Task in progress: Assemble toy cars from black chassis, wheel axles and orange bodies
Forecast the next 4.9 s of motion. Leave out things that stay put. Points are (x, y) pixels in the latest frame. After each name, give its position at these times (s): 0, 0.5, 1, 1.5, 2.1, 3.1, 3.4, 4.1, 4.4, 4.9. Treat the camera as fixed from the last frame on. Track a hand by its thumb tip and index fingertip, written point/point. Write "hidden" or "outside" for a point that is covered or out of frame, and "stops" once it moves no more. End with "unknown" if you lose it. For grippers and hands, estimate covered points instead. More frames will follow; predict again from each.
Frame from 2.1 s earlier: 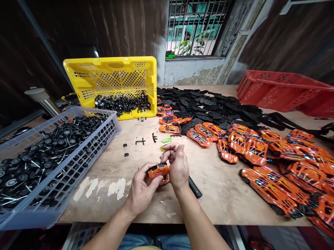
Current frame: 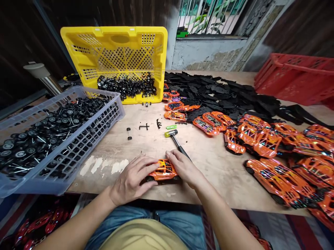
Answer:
orange toy car with black chassis: (162, 171) (155, 165) (153, 164) (150, 165) (154, 169) (154, 170) (160, 167) stops
left hand: (155, 183)/(161, 164) (152, 167)/(157, 161) (150, 169)/(155, 159) (150, 167)/(154, 156) (153, 170)/(155, 162) (149, 169)/(150, 167) (163, 174)/(156, 174) (161, 170)/(163, 162) (162, 173)/(164, 162) (161, 172)/(163, 159)
right hand: (166, 152)/(166, 159) (160, 167)/(157, 162) (157, 169)/(156, 160) (152, 166)/(150, 163) (155, 164)/(154, 162) (161, 162)/(162, 162) (160, 161)/(164, 162) (193, 143)/(168, 150) (187, 146)/(168, 160) (193, 146)/(168, 159)

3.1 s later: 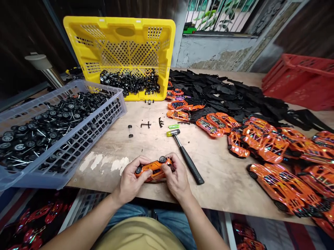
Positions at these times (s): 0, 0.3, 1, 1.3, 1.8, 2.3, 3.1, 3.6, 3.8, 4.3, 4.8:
orange toy car with black chassis: (154, 170) (161, 168) (163, 164) (162, 166) (162, 166) (161, 165) (168, 161) (154, 161) (143, 156) (140, 154) (146, 153)
left hand: (150, 169)/(151, 167) (164, 175)/(157, 174) (161, 170)/(165, 162) (163, 173)/(165, 162) (162, 172)/(164, 159) (162, 171)/(164, 162) (161, 165)/(169, 157) (152, 165)/(154, 154) (151, 159)/(150, 151) (125, 153)/(131, 154) (145, 148)/(142, 152)
right hand: (162, 163)/(163, 162) (162, 162)/(165, 162) (199, 146)/(170, 151) (191, 148)/(169, 161) (197, 149)/(170, 160) (183, 140)/(169, 151) (178, 147)/(173, 150) (163, 146)/(157, 144) (158, 146)/(151, 146) (156, 150)/(158, 146) (187, 154)/(190, 156)

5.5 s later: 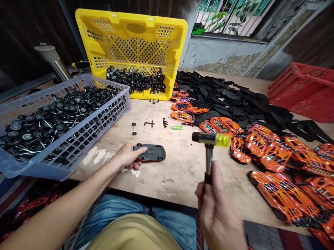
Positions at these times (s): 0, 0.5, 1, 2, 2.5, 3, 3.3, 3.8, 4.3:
orange toy car with black chassis: (149, 153) (149, 154) (148, 154) (155, 161) (153, 161) (168, 163) (259, 151) (268, 161) (264, 161)
mallet with yellow tip and black handle: (208, 182) (194, 164) (185, 166) (173, 163) (187, 159) (187, 155) stops
orange car body shell: (209, 128) (209, 128) (209, 128) (209, 128) (209, 128) (209, 128) (209, 128) (209, 128) (206, 136)
left hand: (148, 149)/(143, 156) (147, 149)/(144, 155) (147, 149)/(143, 155) (162, 161)/(156, 173) (159, 162)/(151, 175) (172, 165)/(168, 172) (163, 150)/(162, 147) (192, 128)/(194, 122) (200, 127)/(200, 126)
right hand: (198, 189)/(199, 164) (186, 172)/(183, 154) (184, 175)/(181, 155) (171, 162)/(170, 150) (179, 167)/(177, 147) (175, 154)/(183, 136) (249, 153)/(265, 135) (274, 145)/(279, 142) (205, 147)/(197, 143)

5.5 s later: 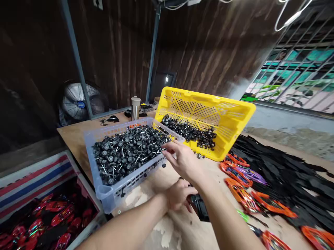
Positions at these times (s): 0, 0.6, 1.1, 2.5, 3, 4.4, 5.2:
black car chassis: (199, 207) (184, 176) (184, 176) (182, 173) (182, 172) (188, 194) (190, 195)
orange car body shell: (274, 242) (274, 242) (274, 242) (274, 242) (274, 242) (274, 242) outside
wheel axle with small gearbox: (200, 156) (200, 157) (198, 179) (191, 183) (192, 181) (184, 207) (186, 208)
metal axle with two black wheels: (162, 150) hidden hidden hidden hidden (195, 181) (195, 179)
left hand: (199, 193)/(199, 196) (187, 171)/(185, 174) (188, 172)/(185, 173) (184, 170)/(183, 178) (192, 179)/(187, 178) (186, 169)/(199, 190) (189, 177)/(200, 185)
right hand: (164, 150)/(161, 150) (197, 159)/(200, 155) (205, 181)/(204, 178) (191, 183)/(192, 182) (192, 184)/(195, 178) (203, 189)/(197, 183) (260, 231)/(272, 226)

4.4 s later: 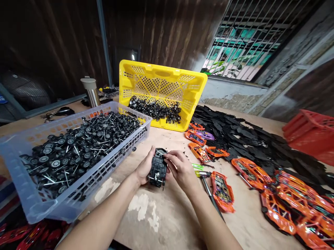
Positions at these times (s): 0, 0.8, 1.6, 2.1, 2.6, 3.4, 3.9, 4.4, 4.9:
black car chassis: (158, 168) (160, 168) (160, 170) (166, 174) stops
orange car body shell: (222, 191) (222, 190) (183, 181) (172, 177) (171, 177) (170, 176) stops
left hand: (154, 146)/(167, 161) (158, 153)/(168, 156) (157, 151)/(165, 151) (163, 158)/(169, 152) (165, 162)/(167, 152) (163, 160)/(167, 153) (162, 159)/(167, 152) (162, 162)/(165, 152) (162, 162)/(167, 154)
right hand: (169, 159)/(164, 156) (211, 174)/(217, 168) (185, 193)/(185, 174) (174, 174)/(172, 161) (174, 177)/(174, 163) (171, 178)/(172, 163) (173, 179)/(173, 167) (170, 180)/(171, 167) (171, 181)/(170, 167)

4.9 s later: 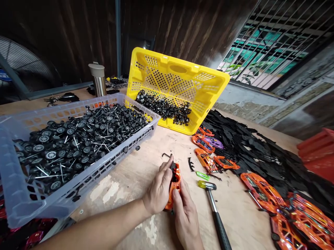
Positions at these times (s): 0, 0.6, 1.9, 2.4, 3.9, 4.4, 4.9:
black car chassis: (172, 181) (179, 192) (184, 187) (180, 187) (184, 214) (186, 209) (186, 216)
orange car body shell: (174, 185) (180, 190) (184, 192) (181, 191) (184, 219) (184, 215) (187, 212)
left hand: (169, 168)/(174, 158) (180, 173)/(182, 170) (187, 193)/(189, 185) (182, 187)/(184, 184) (182, 216)/(180, 207) (178, 196)/(179, 196) (182, 216)/(190, 210)
right hand: (175, 190)/(176, 173) (188, 179)/(186, 169) (210, 169)/(196, 183) (199, 160)/(184, 169) (188, 216)/(189, 215) (195, 231)/(200, 224) (195, 223)/(192, 213)

